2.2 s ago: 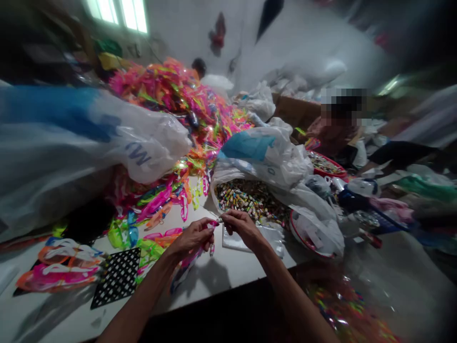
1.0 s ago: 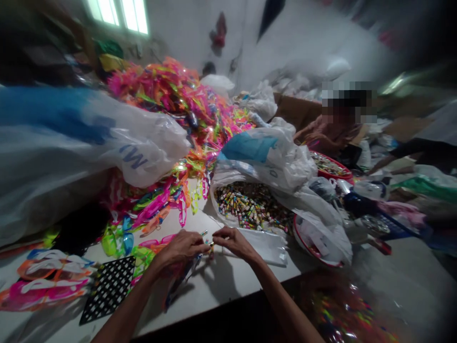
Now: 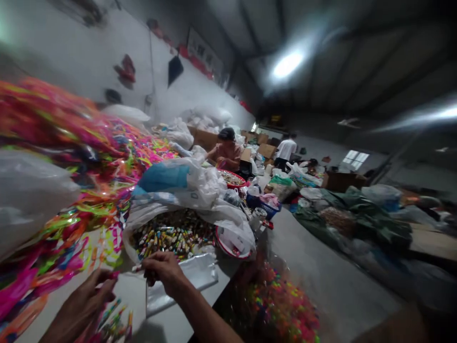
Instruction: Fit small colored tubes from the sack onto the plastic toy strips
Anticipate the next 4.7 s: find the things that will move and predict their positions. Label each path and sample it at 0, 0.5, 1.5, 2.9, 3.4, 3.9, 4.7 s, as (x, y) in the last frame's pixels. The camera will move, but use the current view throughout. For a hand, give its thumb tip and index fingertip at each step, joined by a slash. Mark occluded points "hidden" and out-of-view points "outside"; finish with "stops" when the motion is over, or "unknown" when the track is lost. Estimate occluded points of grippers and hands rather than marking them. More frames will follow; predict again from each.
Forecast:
orange plastic toy strip: hidden hidden hidden hidden hidden (79, 269) (89, 340)
small colored tube: (138, 268) (136, 300) (119, 310) (119, 303) hidden hidden hidden
small colored tube: hidden hidden hidden hidden hidden (159, 244) (124, 284)
right hand: (143, 261)/(144, 267) (140, 294)/(143, 299) (126, 302)/(125, 300) (131, 298)/(132, 283) (159, 249)/(157, 243) (156, 249)/(157, 248) (128, 274)/(134, 265)

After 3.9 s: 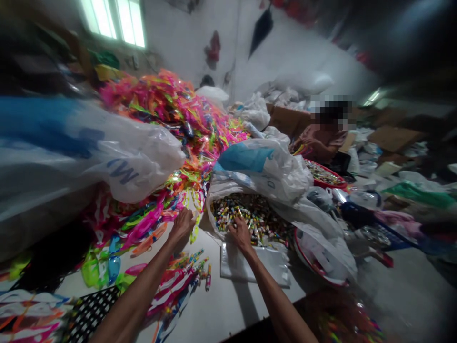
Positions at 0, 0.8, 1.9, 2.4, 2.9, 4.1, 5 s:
orange plastic toy strip: (181, 217) (193, 278) (184, 288) hidden hidden hidden hidden
yellow-green plastic toy strip: hidden (193, 230) (193, 230) (194, 214) (197, 212) (194, 285) (186, 290)
small colored tube: (233, 222) (214, 249) (206, 264) hidden hidden hidden hidden
small colored tube: hidden hidden hidden (223, 220) (226, 226) (215, 266) (211, 273)
left hand: (194, 221)/(193, 222) (214, 259)/(212, 264) (209, 264)/(205, 276) (195, 223)/(193, 228) (205, 214)/(205, 215) (210, 277)/(211, 285) (209, 277)/(209, 294)
right hand: (230, 226)/(230, 224) (219, 243)/(220, 236) (210, 265)/(212, 262) (221, 222)/(222, 224) (225, 227)/(226, 228) (222, 269)/(218, 263) (213, 275)/(210, 273)

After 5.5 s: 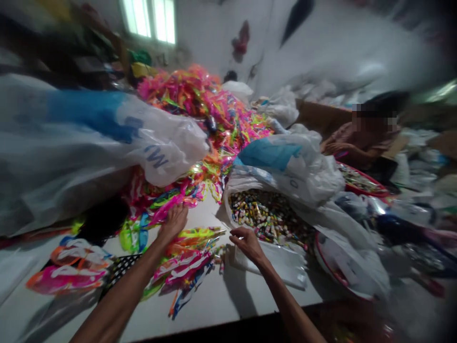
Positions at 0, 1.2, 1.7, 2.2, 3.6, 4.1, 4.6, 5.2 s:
orange plastic toy strip: (175, 215) (200, 255) (198, 247) (197, 241) (189, 237) hidden hidden hidden
pink plastic toy strip: hidden (167, 210) (167, 210) (167, 210) (180, 210) (198, 255) (197, 267) (194, 256)
small colored tube: (228, 228) (224, 238) (223, 243) (219, 233) hidden hidden hidden hidden
small colored tube: hidden hidden hidden hidden (232, 225) (217, 235) (218, 244) (217, 242)
left hand: (184, 217)/(189, 211) (222, 253)/(222, 254) unknown
right hand: (233, 236)/(230, 234) (230, 233)/(232, 234) (230, 243)/(228, 241) (226, 237)/(224, 229) (234, 226)/(232, 227) (222, 236)/(216, 240) (222, 250)/(218, 257) (218, 243)/(218, 253)

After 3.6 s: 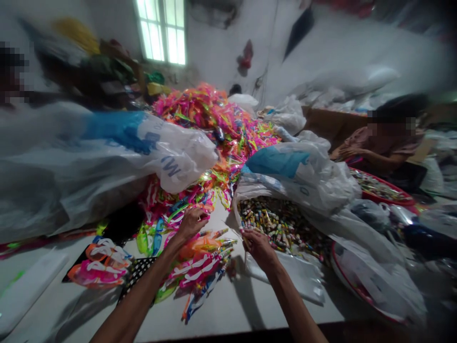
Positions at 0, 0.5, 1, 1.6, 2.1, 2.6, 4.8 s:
pink plastic toy strip: (191, 215) (210, 257) (210, 268) (206, 260) hidden hidden hidden
small colored tube: (241, 232) (227, 240) (229, 249) (227, 248) hidden hidden hidden
small colored tube: hidden hidden hidden hidden (249, 218) (244, 227) hidden
left hand: (205, 221)/(206, 220) (223, 246)/(226, 243) (229, 254)/(232, 249) (223, 256)/(227, 247) (185, 228)/(188, 222) (195, 223)/(197, 228) unknown
right hand: (243, 233)/(241, 234) (232, 240)/(226, 244) (232, 254)/(229, 261) (228, 248)/(228, 258) (251, 222)/(249, 221) (245, 232)/(243, 225) (256, 230)/(253, 230)

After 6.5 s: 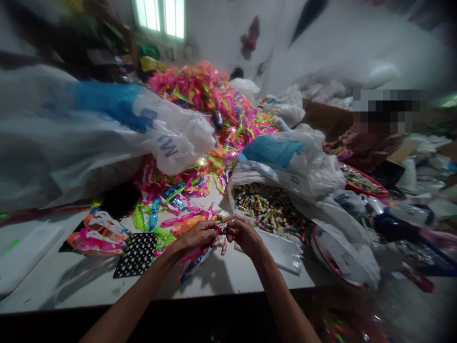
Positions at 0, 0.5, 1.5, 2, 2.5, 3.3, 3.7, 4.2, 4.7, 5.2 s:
pink plastic toy strip: (201, 240) (202, 242) (197, 221) hidden hidden hidden hidden hidden hidden hidden
green plastic toy strip: hidden hidden hidden (171, 194) (204, 228) (204, 240) (203, 241) (197, 222) hidden hidden
pink plastic toy strip: hidden hidden hidden hidden hidden hidden hidden hidden (181, 190) (185, 202)
small colored tube: hidden hidden (250, 211) (249, 211) (219, 212) (219, 221) (219, 225) (216, 214) hidden hidden
small colored tube: hidden hidden hidden hidden hidden hidden hidden hidden (245, 209) (236, 204)
right hand: (229, 224)/(228, 223) (224, 229)/(224, 228) (252, 215)/(249, 215) (249, 213)/(249, 216) (224, 213)/(220, 212) (227, 226)/(221, 225) (224, 229)/(220, 229) (221, 217)/(218, 211) (245, 213)/(242, 212) (235, 204)/(234, 207)

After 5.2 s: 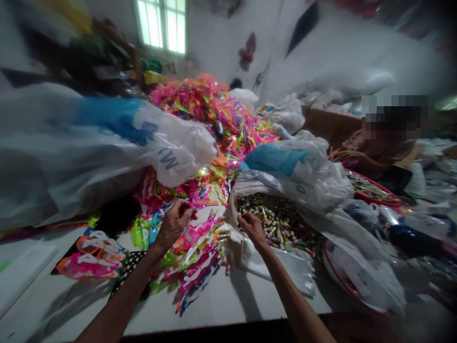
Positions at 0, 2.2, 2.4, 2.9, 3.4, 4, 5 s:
pink plastic toy strip: (186, 219) (197, 230) hidden hidden hidden hidden hidden
blue plastic toy strip: hidden (177, 205) (181, 203) (196, 244) (204, 260) (199, 267) hidden
small colored tube: hidden hidden (248, 212) (247, 222) (222, 230) (218, 239) hidden
left hand: (195, 209)/(193, 209) (181, 220)/(186, 218) (187, 214)/(193, 210) (208, 225)/(209, 230) (220, 247)/(221, 249) (218, 242)/(216, 257) (174, 225)/(175, 223)
right hand: (239, 218)/(238, 221) (251, 221)/(246, 220) (250, 217)/(246, 212) (248, 212)/(247, 216) (227, 230)/(227, 225) (224, 239)/(224, 232) (251, 224)/(247, 220)

